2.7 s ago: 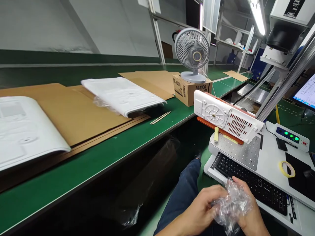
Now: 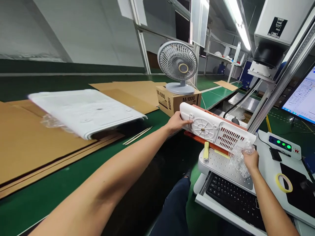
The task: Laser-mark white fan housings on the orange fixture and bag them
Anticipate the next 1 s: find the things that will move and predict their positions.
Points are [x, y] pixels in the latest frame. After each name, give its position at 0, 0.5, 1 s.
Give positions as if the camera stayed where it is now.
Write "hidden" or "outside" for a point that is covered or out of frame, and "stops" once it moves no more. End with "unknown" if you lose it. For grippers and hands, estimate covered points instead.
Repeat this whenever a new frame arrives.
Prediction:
clear plastic bag: [241, 156] [242, 157] [241, 163]

